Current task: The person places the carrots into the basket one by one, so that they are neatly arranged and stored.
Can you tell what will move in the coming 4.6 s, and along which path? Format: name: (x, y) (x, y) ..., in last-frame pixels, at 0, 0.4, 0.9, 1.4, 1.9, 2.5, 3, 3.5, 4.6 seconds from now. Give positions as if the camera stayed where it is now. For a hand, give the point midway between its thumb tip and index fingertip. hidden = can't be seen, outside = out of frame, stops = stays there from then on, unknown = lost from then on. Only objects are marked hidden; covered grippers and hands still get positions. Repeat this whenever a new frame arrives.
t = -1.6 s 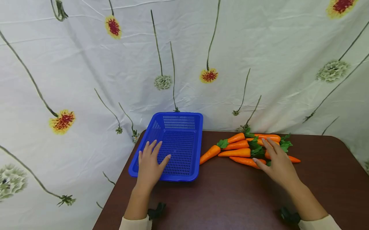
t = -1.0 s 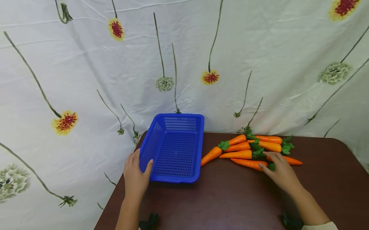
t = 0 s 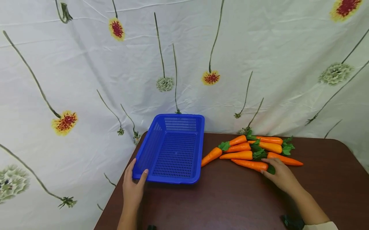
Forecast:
orange toy carrot with green leaves: (252, 165) (252, 165) (254, 163) (253, 160) (243, 159) (227, 159) (210, 161) (192, 164) (161, 168)
right hand: (253, 166) (253, 167) (254, 165) (253, 162) (245, 161) (229, 161) (212, 164) (195, 166) (164, 168)

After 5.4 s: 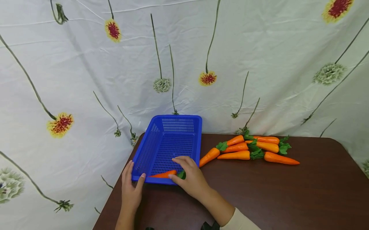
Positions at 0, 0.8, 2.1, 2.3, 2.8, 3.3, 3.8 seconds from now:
right hand: (163, 167) (170, 163) (236, 148) (246, 147) (261, 148) (271, 151) (278, 154)

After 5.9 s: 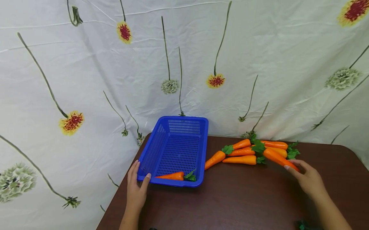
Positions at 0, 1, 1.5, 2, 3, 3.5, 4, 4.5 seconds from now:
orange toy carrot with green leaves: (280, 160) (250, 156) (230, 157) (205, 162) (176, 166) (175, 167) (174, 177) (174, 177)
right hand: (279, 162) (250, 158) (230, 160) (206, 165) (176, 168) (175, 168) (175, 168) (183, 163)

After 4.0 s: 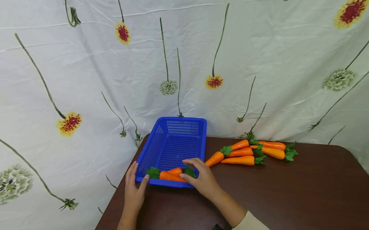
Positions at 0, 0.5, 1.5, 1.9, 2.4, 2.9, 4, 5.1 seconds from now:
orange toy carrot with green leaves: (214, 159) (214, 159) (214, 159) (214, 159) (214, 159) (214, 160) (220, 153) (219, 150)
right hand: (174, 169) (181, 164) (206, 154) (209, 153) (207, 155) (208, 157) (216, 151) (218, 151)

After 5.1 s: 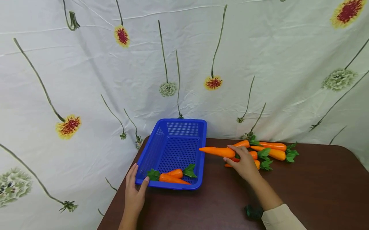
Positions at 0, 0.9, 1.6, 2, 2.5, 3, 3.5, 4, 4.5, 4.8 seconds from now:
orange toy carrot with green leaves: (219, 151) (196, 156) (179, 165) (170, 168) (167, 167) (168, 178) stops
right hand: (218, 152) (201, 160) (183, 167) (175, 170) (171, 169) (172, 167) (178, 166) (190, 163) (206, 161) (217, 160)

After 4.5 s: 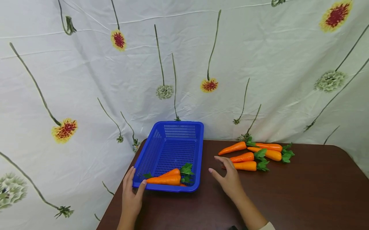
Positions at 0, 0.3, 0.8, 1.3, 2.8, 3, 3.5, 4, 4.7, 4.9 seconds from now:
orange toy carrot with green leaves: (243, 166) (243, 166) (243, 166) (243, 166) (241, 166) (241, 166) (239, 163) (235, 159) (220, 156) (217, 155)
right hand: (204, 162) (214, 161) (231, 160) (242, 158) (243, 167) (242, 167) (240, 164) (237, 161) (224, 159) (220, 159)

